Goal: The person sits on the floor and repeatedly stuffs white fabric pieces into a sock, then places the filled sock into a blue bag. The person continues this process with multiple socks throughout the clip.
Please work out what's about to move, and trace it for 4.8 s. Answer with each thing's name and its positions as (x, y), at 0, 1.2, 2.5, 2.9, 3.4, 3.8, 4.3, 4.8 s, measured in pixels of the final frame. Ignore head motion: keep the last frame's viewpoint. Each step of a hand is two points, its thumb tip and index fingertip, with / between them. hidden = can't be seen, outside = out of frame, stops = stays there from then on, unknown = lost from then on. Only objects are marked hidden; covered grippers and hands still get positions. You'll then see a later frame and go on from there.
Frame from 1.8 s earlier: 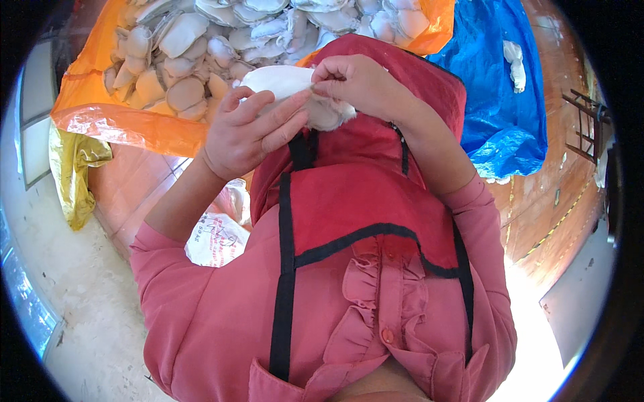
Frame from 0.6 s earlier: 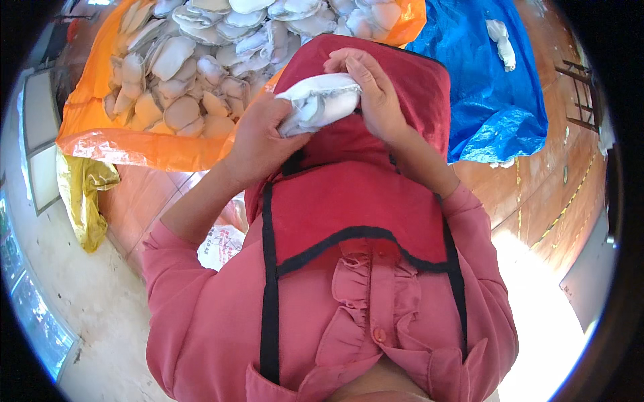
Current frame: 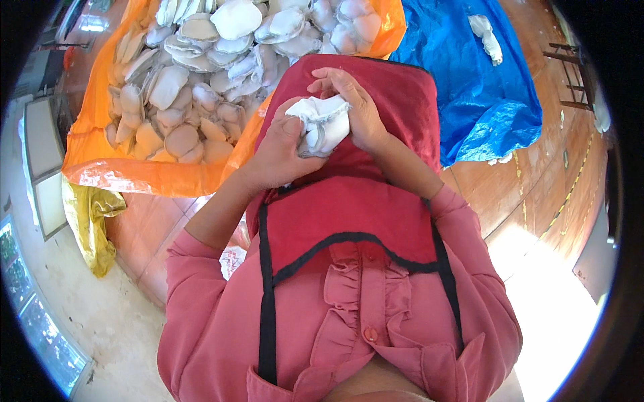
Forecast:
white padded fabric sock bundle: (319, 125) (328, 175) (322, 183) (322, 177) (316, 135) (309, 119) (313, 125) (357, 67)
left hand: (321, 160)/(316, 117) (298, 195)/(325, 158) (294, 181)/(317, 151) (314, 177)/(322, 143) (309, 173)/(311, 159) (303, 157)/(312, 141) (301, 156)/(306, 120) (303, 111)/(283, 67)
right hand: (339, 75)/(316, 75) (323, 137)/(321, 152) (350, 188)/(328, 163) (329, 169)/(325, 152) (329, 154)/(324, 149) (328, 140)/(321, 137) (319, 118)/(306, 117) (375, 73)/(375, 55)

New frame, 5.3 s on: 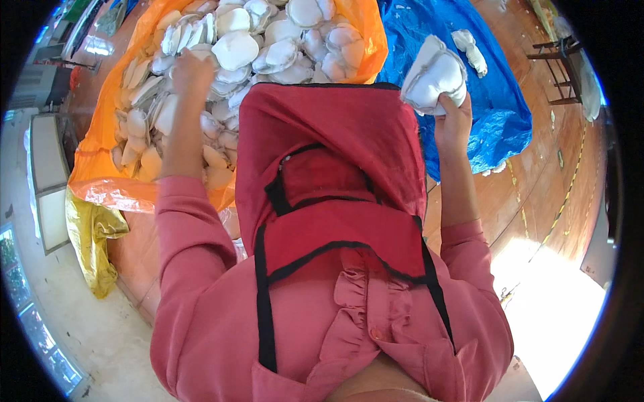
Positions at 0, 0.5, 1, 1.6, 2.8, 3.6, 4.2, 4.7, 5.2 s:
white padded fabric sock bundle: (435, 76) (405, 73) (342, 99) (415, 76) (354, 91) (301, 160) (304, 171) (310, 168) (312, 169)
left hand: (224, 62)/(210, 59) (324, 151)/(316, 149) (283, 218)/(287, 187) (225, 192)/(224, 178) (319, 208)/(323, 185) (252, 152)/(258, 139) (303, 178)/(301, 157) (318, 177)/(307, 155) (311, 178)/(305, 160)
right hand: (440, 91)/(448, 76) (414, 89)/(421, 71) (352, 110)/(356, 87) (424, 96)/(434, 76) (365, 107)/(373, 87) (320, 161)/(315, 145) (314, 158)/(307, 150) (312, 155)/(309, 149) (321, 162)/(312, 152)

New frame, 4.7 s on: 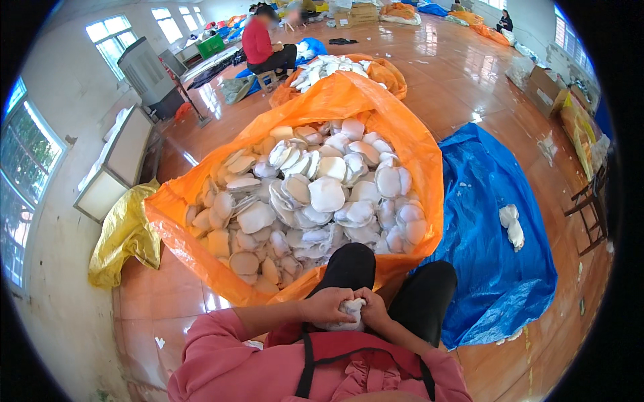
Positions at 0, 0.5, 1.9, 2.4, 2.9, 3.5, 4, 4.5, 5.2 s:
white padded fabric sock bundle: (349, 314) (351, 314) (342, 305) (342, 308) (346, 306) (352, 311) (345, 309) (339, 300) (340, 302)
left hand: (353, 321)/(352, 304) (349, 320)/(349, 307) (329, 323)/(338, 313) (323, 329)/(339, 315) (333, 319)/(343, 309) (342, 322)/(347, 303) (331, 313)/(339, 290) (329, 296)/(328, 278) (334, 301)/(328, 277)
right hand: (353, 304)/(353, 300) (359, 312)/(356, 302) (349, 319)/(344, 308) (355, 324)/(343, 309) (361, 318)/(349, 303) (362, 323)/(355, 299) (351, 317)/(352, 293) (339, 299)/(345, 285) (340, 303)/(344, 290)

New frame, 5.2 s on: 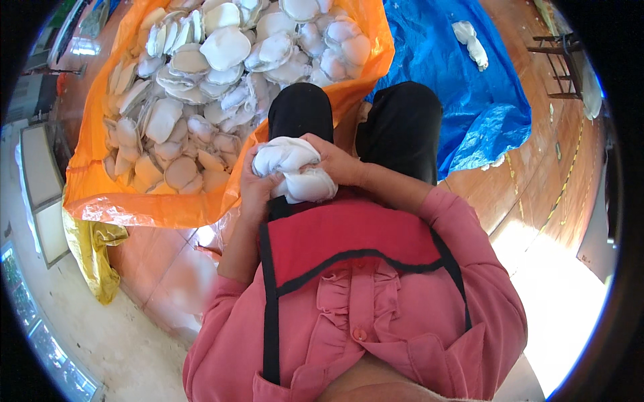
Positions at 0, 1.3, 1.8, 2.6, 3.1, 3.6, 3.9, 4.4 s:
white padded fabric sock bundle: (294, 170) (298, 163) (298, 160) (300, 158) (295, 169) (300, 177) (306, 180) (306, 181)
left hand: (286, 172)/(265, 145) (290, 157)/(270, 142) (284, 155)/(268, 134) (293, 155)/(273, 134) (290, 170)/(276, 151) (291, 186)/(285, 163) (298, 186)/(301, 174) (297, 188)/(293, 185)
right hand: (295, 172)/(292, 152) (295, 160)/(293, 148) (306, 156)/(297, 140) (295, 153)/(294, 139) (306, 161)/(293, 151) (300, 172)/(297, 156) (299, 172)/(299, 158) (309, 174)/(300, 164)

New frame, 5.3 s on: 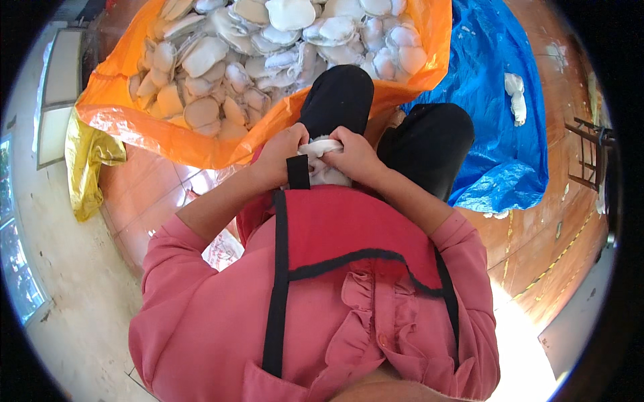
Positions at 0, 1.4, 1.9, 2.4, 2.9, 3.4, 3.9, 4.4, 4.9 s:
left hand: (313, 164)/(300, 145) (308, 151)/(304, 144) (305, 148)/(303, 148) (305, 155)/(301, 145) (305, 157)/(299, 146) (313, 161)/(308, 150) (308, 161)/(305, 150) (302, 173)/(312, 156) (306, 178)/(316, 157)
right hand: (322, 155)/(330, 143) (320, 163)/(330, 144) (325, 161)/(327, 148) (326, 162)/(322, 150) (316, 167)/(324, 157) (318, 165)/(325, 157) (324, 167)/(322, 159) (331, 146)/(327, 141) (320, 149)/(311, 136)

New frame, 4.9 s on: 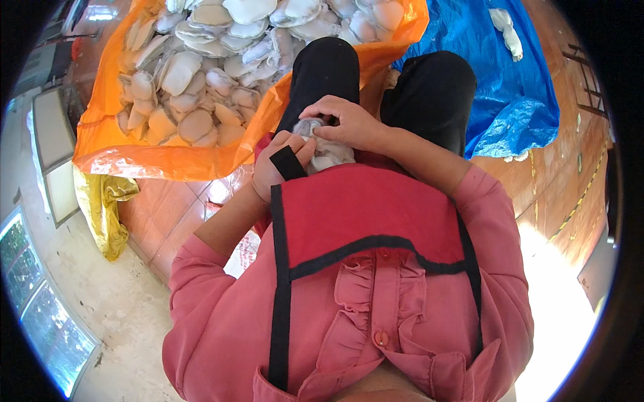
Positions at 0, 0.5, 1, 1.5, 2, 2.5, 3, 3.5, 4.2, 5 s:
white padded fabric sock bundle: (323, 145) (329, 150) (330, 143) (341, 133) (326, 122) (301, 122) (335, 127) (333, 133) (332, 136) (304, 132)
left hand: (310, 165)/(314, 142) (315, 167)/(318, 146) (320, 157)/(320, 145) (339, 139)/(334, 121) (355, 143)/(348, 126) (348, 144)/(341, 137) (323, 148)/(323, 134) (324, 150)/(325, 110) (315, 147)/(333, 117) (315, 127)/(315, 88)
right hand: (316, 132)/(305, 121) (320, 136)/(305, 132) (316, 126)/(307, 127) (327, 107)/(321, 106) (346, 108)/(339, 103) (337, 120)/(335, 111) (347, 122)/(357, 124) (332, 123)/(349, 129) (342, 121)/(345, 137) (336, 121)/(330, 100)

